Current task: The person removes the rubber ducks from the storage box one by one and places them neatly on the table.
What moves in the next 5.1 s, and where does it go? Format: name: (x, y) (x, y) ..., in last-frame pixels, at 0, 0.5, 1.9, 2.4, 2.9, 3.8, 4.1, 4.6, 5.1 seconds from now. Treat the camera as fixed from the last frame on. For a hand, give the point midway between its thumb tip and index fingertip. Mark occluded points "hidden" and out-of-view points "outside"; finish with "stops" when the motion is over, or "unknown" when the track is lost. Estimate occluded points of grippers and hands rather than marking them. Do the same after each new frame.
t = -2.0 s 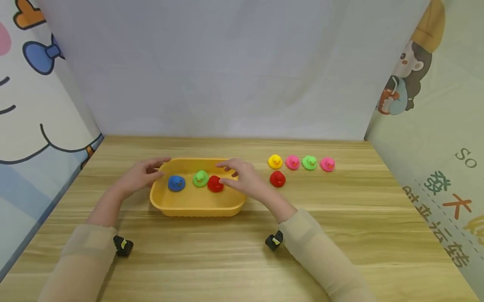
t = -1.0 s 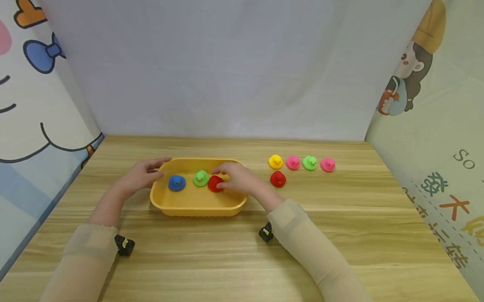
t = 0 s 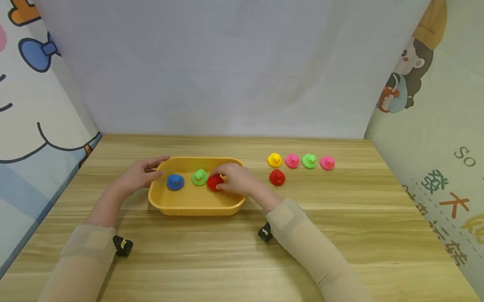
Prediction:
red rubber duck: (216, 183) (218, 180) (248, 159) (268, 154) (285, 157) (296, 166) (297, 170) (295, 175) (296, 178)
right hand: (213, 180) (214, 178) (244, 161) (265, 156) (282, 159) (292, 167) (291, 171) (290, 174) (290, 176)

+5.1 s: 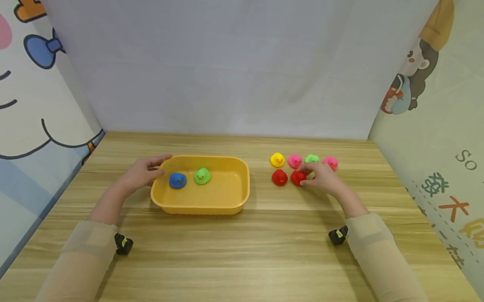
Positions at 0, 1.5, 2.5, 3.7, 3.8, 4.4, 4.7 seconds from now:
right hand: (292, 177) (292, 169) (273, 160) (230, 158) (226, 160) (205, 169) (201, 171)

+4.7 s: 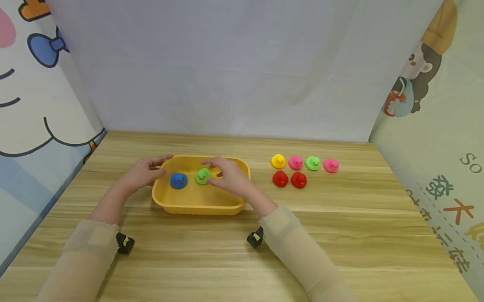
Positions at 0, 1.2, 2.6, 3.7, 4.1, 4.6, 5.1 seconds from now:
green rubber duck: (203, 176) (204, 178) (222, 173) (264, 157) (281, 152) (303, 154) (319, 159)
right hand: (203, 171) (202, 178) (218, 173) (259, 160) (278, 157) (298, 159) (314, 164)

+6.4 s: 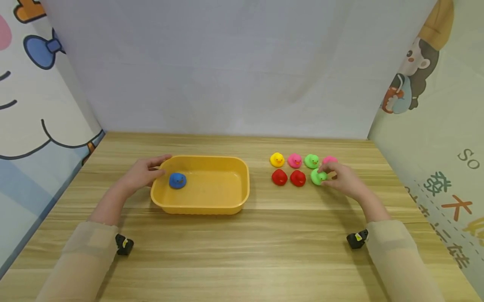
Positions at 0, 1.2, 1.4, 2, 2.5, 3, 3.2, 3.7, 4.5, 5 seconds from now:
right hand: (313, 177) (311, 175) (311, 171) (304, 163) (295, 158) (278, 156) (271, 156) (247, 153) (203, 161) (185, 168)

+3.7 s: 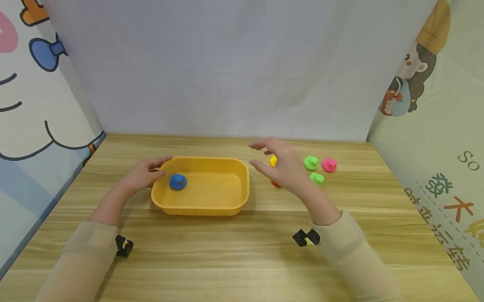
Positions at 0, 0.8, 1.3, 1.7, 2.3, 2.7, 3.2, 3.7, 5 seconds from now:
blue rubber duck: (178, 182) (178, 182) (178, 182) (178, 182) (178, 182) (178, 182) (179, 182) (183, 181) (201, 177)
right hand: (247, 154) (204, 162) (185, 169) (180, 172) (177, 179) (176, 182) (179, 182) (183, 179) (200, 176)

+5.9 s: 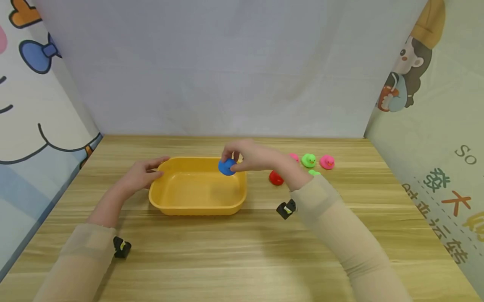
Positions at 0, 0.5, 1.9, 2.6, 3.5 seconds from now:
blue rubber duck: (228, 167) (250, 157) (315, 153) (330, 163) (335, 175)
right hand: (225, 167) (247, 158) (309, 155) (323, 162) (327, 172)

